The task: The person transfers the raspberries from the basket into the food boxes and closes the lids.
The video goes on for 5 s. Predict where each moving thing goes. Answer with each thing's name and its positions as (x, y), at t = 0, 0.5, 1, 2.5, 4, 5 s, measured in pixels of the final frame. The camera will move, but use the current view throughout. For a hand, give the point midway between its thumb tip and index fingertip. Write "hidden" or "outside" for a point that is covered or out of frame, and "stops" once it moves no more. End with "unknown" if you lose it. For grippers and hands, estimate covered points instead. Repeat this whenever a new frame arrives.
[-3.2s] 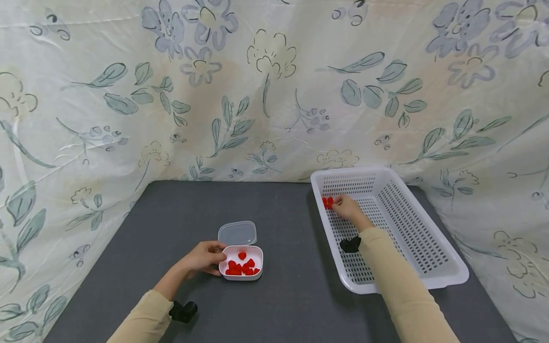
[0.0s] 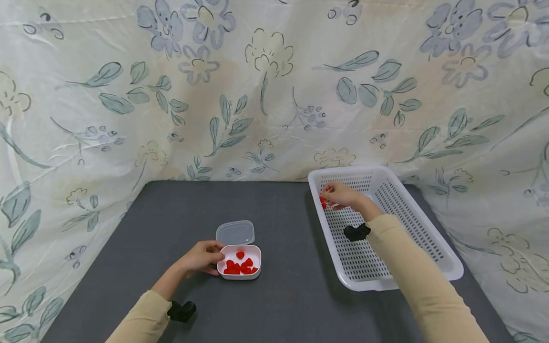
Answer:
red raspberry: (323, 199) (308, 193) (286, 206) (238, 252) (243, 259) (243, 259)
right hand: (324, 195) (308, 194) (286, 210) (238, 256) (277, 185) (330, 192)

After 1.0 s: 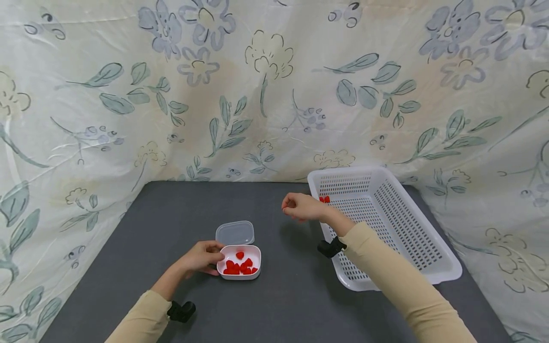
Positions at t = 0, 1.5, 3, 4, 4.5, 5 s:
red raspberry: (285, 207) (237, 253) (242, 260) stops
right hand: (285, 211) (237, 257) (277, 186) (330, 193) (331, 204) (328, 205)

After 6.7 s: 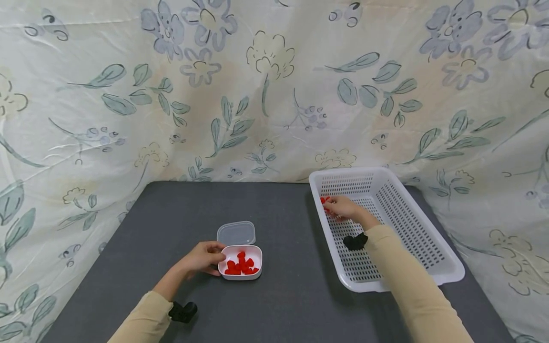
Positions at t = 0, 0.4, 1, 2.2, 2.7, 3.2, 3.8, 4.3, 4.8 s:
red raspberry: (326, 210) (326, 199) (316, 194) (256, 228) (242, 243) (235, 254) stops
right hand: (328, 207) (327, 196) (316, 193) (256, 234) (242, 251) (238, 259) (238, 258) (243, 236) (266, 202)

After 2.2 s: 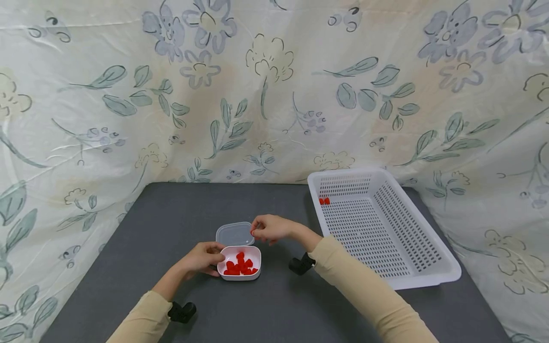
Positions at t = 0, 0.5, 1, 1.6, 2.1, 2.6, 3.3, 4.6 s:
red raspberry: (253, 230) (238, 245) (232, 255) stops
right hand: (253, 234) (238, 251) (234, 260) (234, 258) (239, 236) (263, 202) (307, 179) (326, 197)

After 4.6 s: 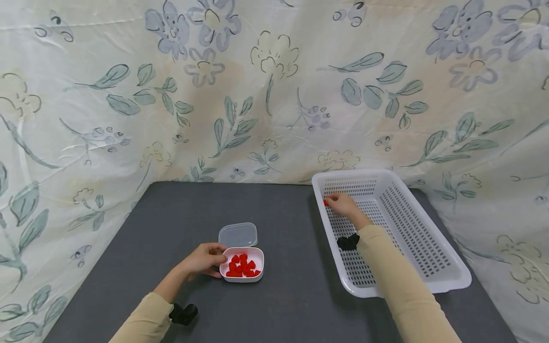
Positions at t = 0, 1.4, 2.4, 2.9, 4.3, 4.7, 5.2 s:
red raspberry: (326, 203) (327, 200) (327, 204) (327, 203) (315, 193) (294, 202) (266, 229)
right hand: (330, 198) (329, 200) (329, 204) (328, 204) (314, 191) (293, 201) (265, 231)

